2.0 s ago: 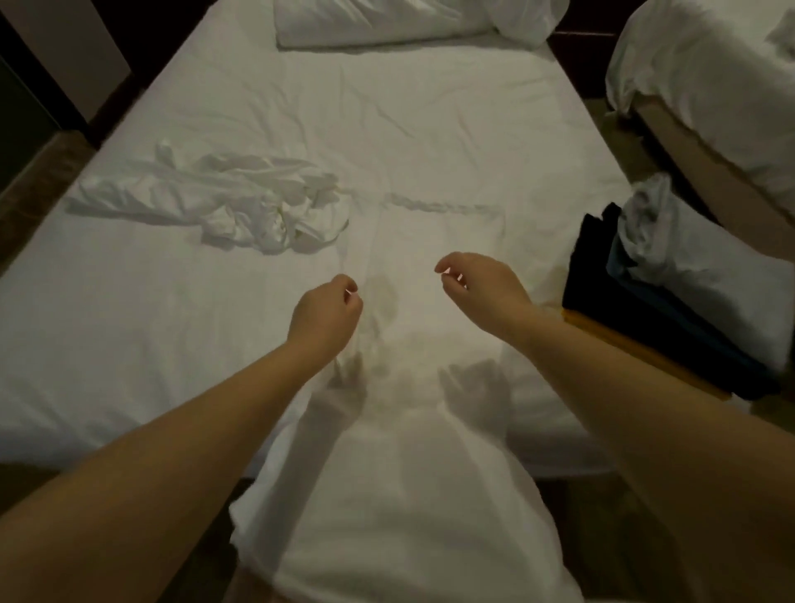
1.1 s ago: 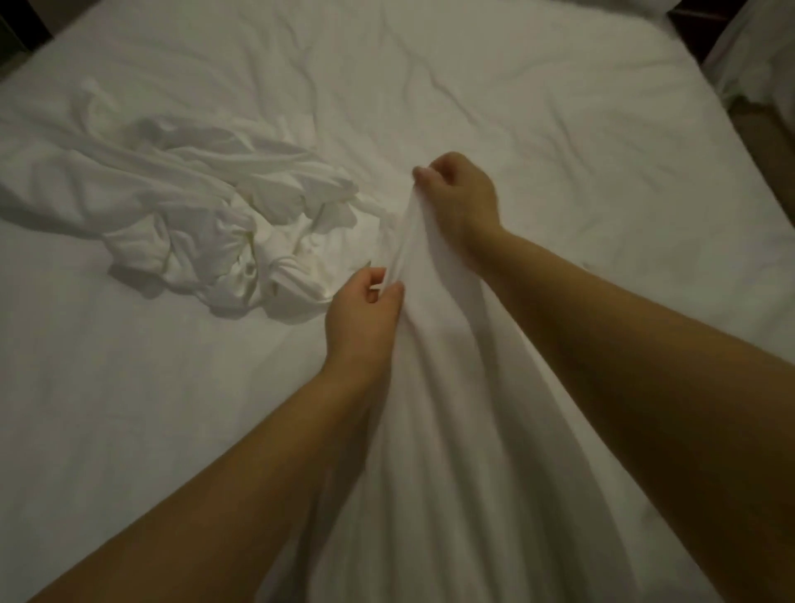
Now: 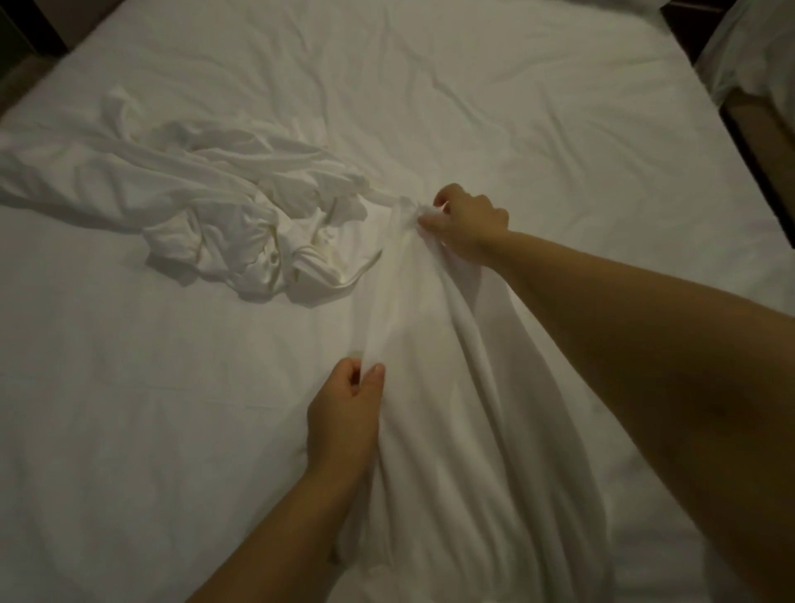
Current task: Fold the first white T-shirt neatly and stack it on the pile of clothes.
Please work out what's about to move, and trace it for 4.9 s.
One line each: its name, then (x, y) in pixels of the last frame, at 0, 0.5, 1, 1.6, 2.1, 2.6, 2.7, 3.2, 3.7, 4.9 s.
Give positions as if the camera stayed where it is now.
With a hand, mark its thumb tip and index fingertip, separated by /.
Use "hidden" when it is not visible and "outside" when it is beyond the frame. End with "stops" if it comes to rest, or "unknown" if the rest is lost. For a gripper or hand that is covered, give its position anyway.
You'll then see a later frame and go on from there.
white T-shirt: (472, 429) (460, 489) (452, 593) outside outside outside outside outside outside (475, 394)
left hand: (376, 360)/(373, 381) (409, 537)/(384, 485) outside outside outside outside outside unknown
right hand: (420, 211)/(436, 203) (465, 353)/(488, 301) outside unknown

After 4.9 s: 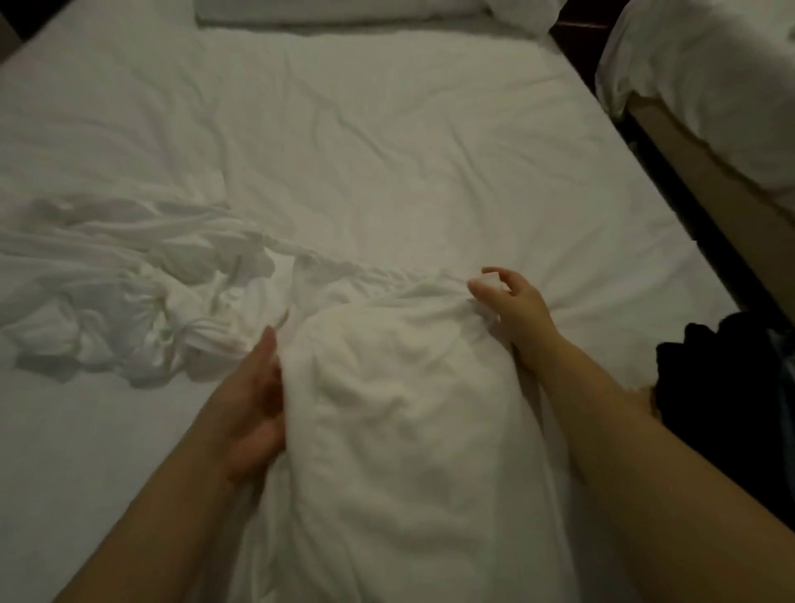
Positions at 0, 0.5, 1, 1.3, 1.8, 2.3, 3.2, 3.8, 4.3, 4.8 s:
white T-shirt: (410, 441) (414, 442) (408, 497) (409, 523) outside outside outside (409, 501) (407, 499) outside
left hand: (291, 325)/(331, 332) (340, 353)/(340, 337) (335, 547)/(351, 508) outside outside outside outside (278, 401)/(272, 411) (270, 447)/(249, 460) outside/(373, 509)
right hand: (468, 283)/(476, 271) (469, 287)/(489, 276) (487, 510)/(481, 507) outside outside outside outside (513, 407)/(527, 448) (504, 458)/(521, 457) outside

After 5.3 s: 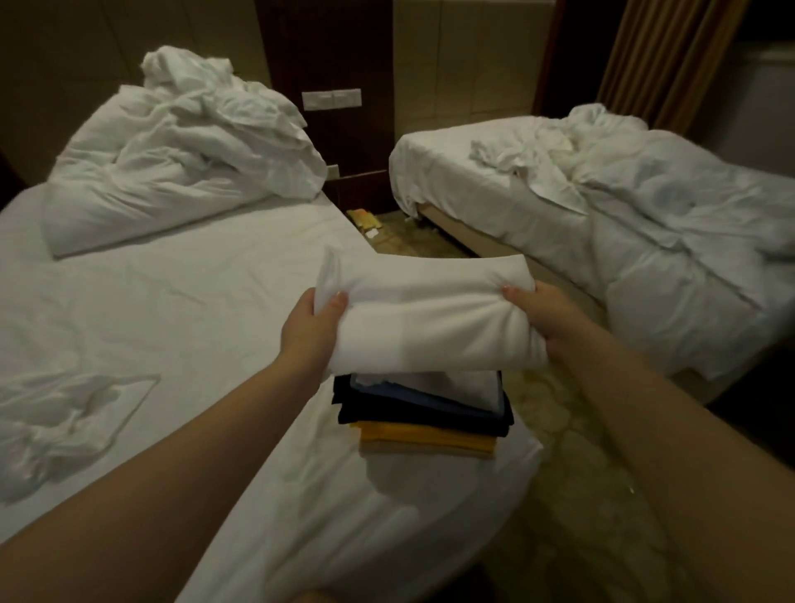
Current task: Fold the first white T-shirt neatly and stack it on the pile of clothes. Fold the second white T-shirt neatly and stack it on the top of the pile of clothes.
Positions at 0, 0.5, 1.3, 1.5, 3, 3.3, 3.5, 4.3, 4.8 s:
white T-shirt: (429, 313) (419, 355) (458, 317) stops
white T-shirt: (56, 423) (56, 423) (56, 423) (56, 423) (84, 513) (197, 497) (170, 505) outside outside
left hand: (338, 286)/(336, 285) (367, 321)/(353, 328) (188, 356)/(183, 346) (66, 421)/(60, 411) (128, 559)/(117, 509) outside outside outside (56, 522)/(43, 508)
right hand: (500, 283)/(503, 285) (476, 343)/(489, 347) (300, 343)/(312, 308) (196, 397)/(210, 362) (177, 481)/(203, 522) (315, 379)/(312, 377) (287, 365)/(292, 371) (155, 533)/(171, 536) (118, 487)/(133, 446)

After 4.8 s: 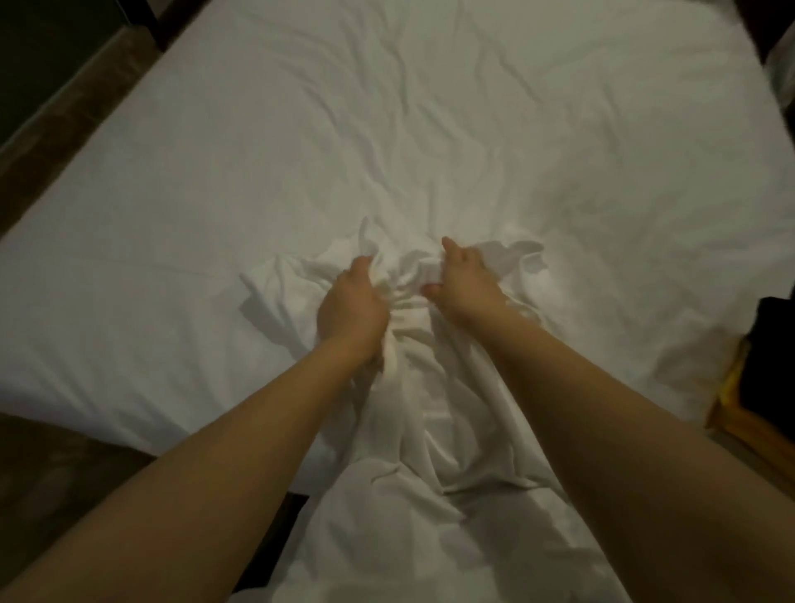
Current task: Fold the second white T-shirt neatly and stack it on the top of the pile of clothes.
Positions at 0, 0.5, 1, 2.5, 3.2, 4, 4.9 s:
white T-shirt: (429, 416) (419, 470) (429, 491) hidden hidden hidden hidden
left hand: (378, 282)/(367, 258) (282, 403)/(250, 365) (352, 326)/(330, 288) unknown
right hand: (425, 280)/(443, 244) (543, 377)/(548, 357) (510, 381)/(517, 319) unknown

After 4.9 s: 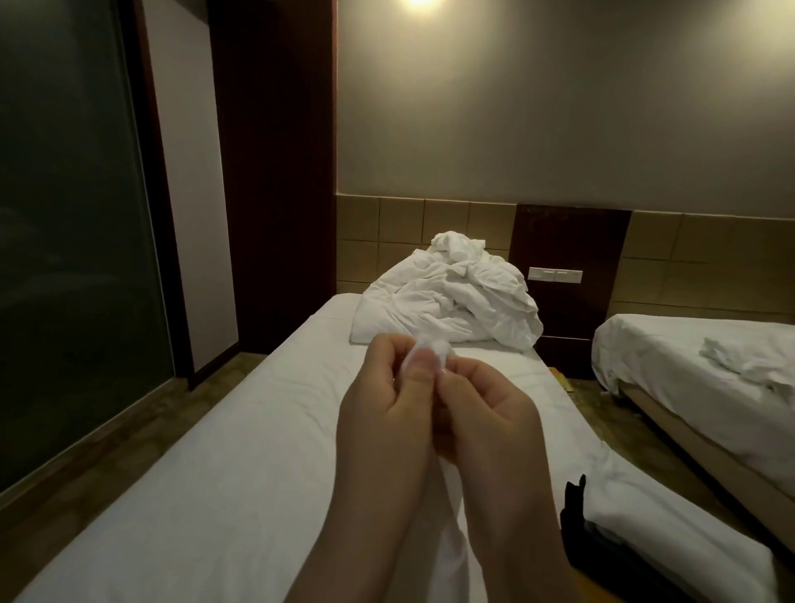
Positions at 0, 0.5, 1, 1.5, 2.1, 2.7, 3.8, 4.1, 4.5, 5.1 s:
white T-shirt: (435, 522) (426, 504) (450, 432) (460, 389) (502, 405) (499, 415) (501, 439) (498, 438) (493, 443) (496, 456)
left hand: (437, 332)/(435, 351) (442, 362)/(452, 361) (459, 301)/(449, 270) (418, 248)/(428, 266) (456, 359)/(437, 383) (424, 356)/(425, 355) (470, 370)/(461, 369) (440, 367)/(439, 355) (433, 353)/(447, 346) (465, 366)/(471, 359)
right hand: (429, 366)/(411, 358) (436, 366)/(440, 358) (471, 264)/(486, 284) (465, 205)/(485, 211) (507, 207)/(526, 213) (545, 225)/(570, 232) (502, 248)/(526, 254) (515, 255)/(534, 263) (523, 285)/(539, 289) (534, 290)/(555, 293)

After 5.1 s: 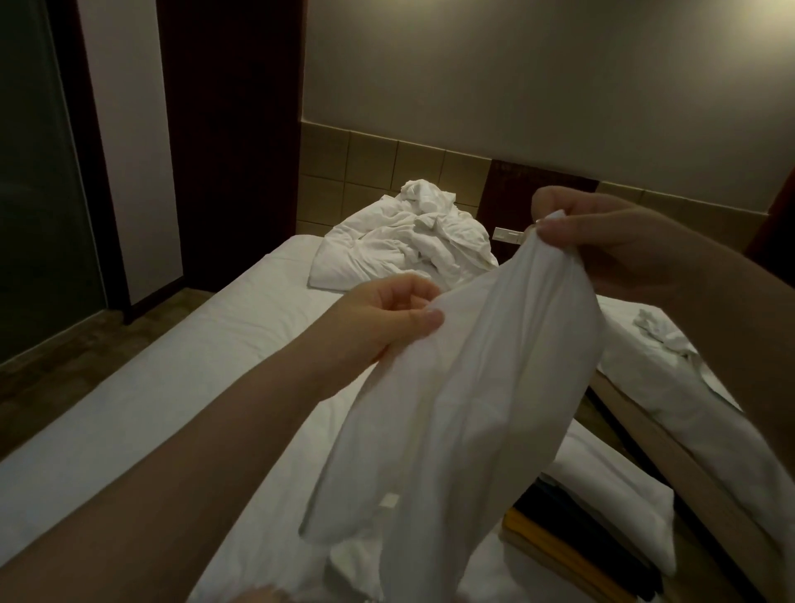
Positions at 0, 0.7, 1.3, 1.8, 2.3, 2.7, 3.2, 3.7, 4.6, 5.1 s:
white T-shirt: (472, 410) (498, 414) (460, 389) (471, 385) (501, 399) (477, 392) (460, 341) (449, 347) (428, 392) (453, 171)
left hand: (447, 313)/(454, 305) (478, 367)/(449, 382) (406, 279)/(409, 315) (409, 305)/(396, 325) (455, 395)/(442, 414) (358, 283)/(346, 322) (334, 160)/(324, 168) (321, 202)/(306, 194) (344, 274)/(347, 276) (367, 110)/(367, 119)
right hand: (537, 233)/(561, 237) (489, 227)/(508, 236) (521, 202)/(545, 215) (536, 166)/(555, 186) (566, 179)/(581, 198) (609, 194)/(610, 208) (581, 194)/(565, 187) (603, 144)/(615, 149) (487, 250)/(496, 255) (527, 99)/(533, 97)

